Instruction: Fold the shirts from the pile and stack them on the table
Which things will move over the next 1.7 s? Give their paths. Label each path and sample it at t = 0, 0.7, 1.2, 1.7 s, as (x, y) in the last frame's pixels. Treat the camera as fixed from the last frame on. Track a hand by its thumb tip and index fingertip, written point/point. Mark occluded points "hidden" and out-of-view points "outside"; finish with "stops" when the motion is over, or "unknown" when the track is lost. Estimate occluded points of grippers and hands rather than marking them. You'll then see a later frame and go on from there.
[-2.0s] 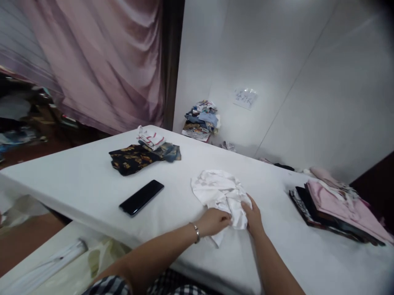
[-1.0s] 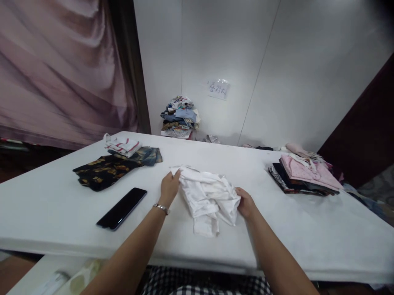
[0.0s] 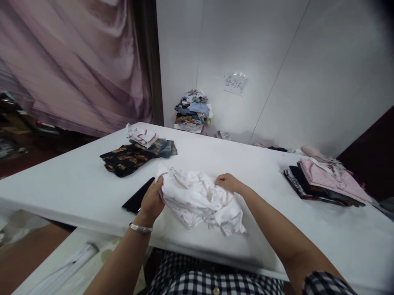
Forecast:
white shirt: (200, 198) (203, 195) (215, 195) (219, 145)
left hand: (164, 175)/(169, 171) (166, 173)/(172, 169) (178, 191)/(180, 179) (206, 67)/(197, 82)
right hand: (216, 183)/(217, 185) (230, 167)/(230, 171) (253, 168)/(253, 175) (276, 155)/(268, 157)

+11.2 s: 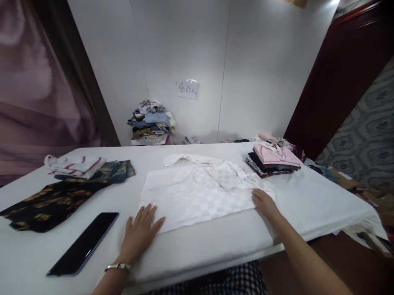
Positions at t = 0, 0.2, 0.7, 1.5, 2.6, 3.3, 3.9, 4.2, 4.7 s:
left hand: (159, 221)/(158, 209) (157, 219)/(157, 209) (234, 192)/(229, 182) (175, 149)/(174, 147) (146, 215)/(147, 212) (153, 231)/(158, 221) (155, 226)/(154, 214) (155, 226)/(154, 213) (160, 200)/(159, 194)
right hand: (253, 196)/(250, 193) (253, 198)/(250, 193) (254, 197)/(249, 192) (254, 197)/(252, 188) (264, 200)/(259, 199) (284, 196)/(280, 191) (248, 194)/(245, 191) (220, 190)/(218, 183) (216, 195)/(215, 187)

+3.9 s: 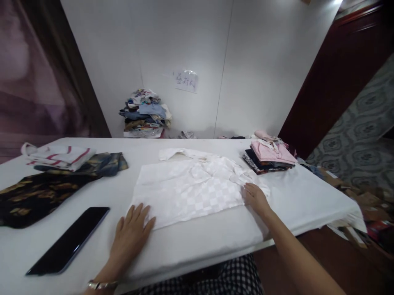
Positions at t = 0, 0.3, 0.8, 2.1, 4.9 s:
left hand: (149, 221)/(148, 208) (149, 221)/(148, 208) (155, 194)/(153, 189) (199, 133)/(197, 136) (172, 178)/(178, 180)
right hand: (245, 190)/(241, 187) (217, 186)/(215, 178) (212, 191)/(211, 183) (212, 176)/(216, 162) (196, 155)/(198, 154)

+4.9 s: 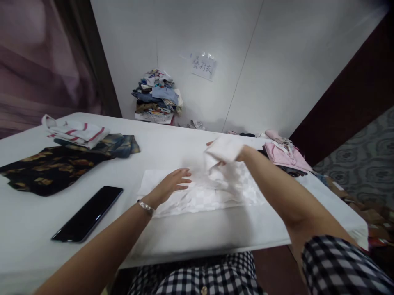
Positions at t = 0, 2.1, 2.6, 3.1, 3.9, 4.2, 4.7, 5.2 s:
white shirt: (209, 187) (203, 187) (196, 188) (203, 188) (205, 187) (208, 189) (214, 190) (215, 189)
left hand: (185, 170)/(189, 172) (150, 177)/(143, 169) unknown
right hand: (210, 150)/(212, 149) (246, 177)/(244, 175) (243, 166)/(242, 162) (244, 165)/(242, 160) (227, 172)/(228, 167) (213, 186)/(213, 178) stops

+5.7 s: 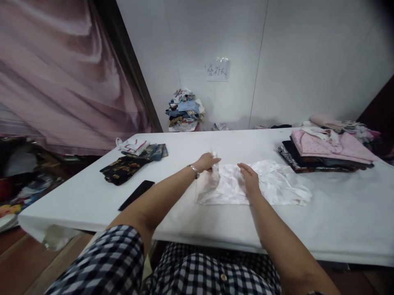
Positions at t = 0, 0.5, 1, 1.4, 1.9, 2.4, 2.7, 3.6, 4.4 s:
white shirt: (246, 184) (249, 183) (249, 183) (247, 183) (244, 183) (226, 184) (234, 182) (241, 180) (241, 184)
left hand: (222, 159)/(216, 162) (201, 170)/(197, 171) (207, 175)/(203, 176) (206, 178)/(202, 175) (207, 177)/(203, 174) (188, 179)/(188, 173) (208, 160)/(206, 158) (232, 190)/(233, 183) (244, 168)/(243, 158)
right hand: (241, 168)/(240, 164) (237, 170)/(236, 163) (222, 189)/(219, 180) (209, 168)/(214, 157) (213, 177)/(218, 170) (195, 187)/(197, 178) (221, 165)/(214, 164) (246, 189)/(247, 176) (250, 191)/(248, 192)

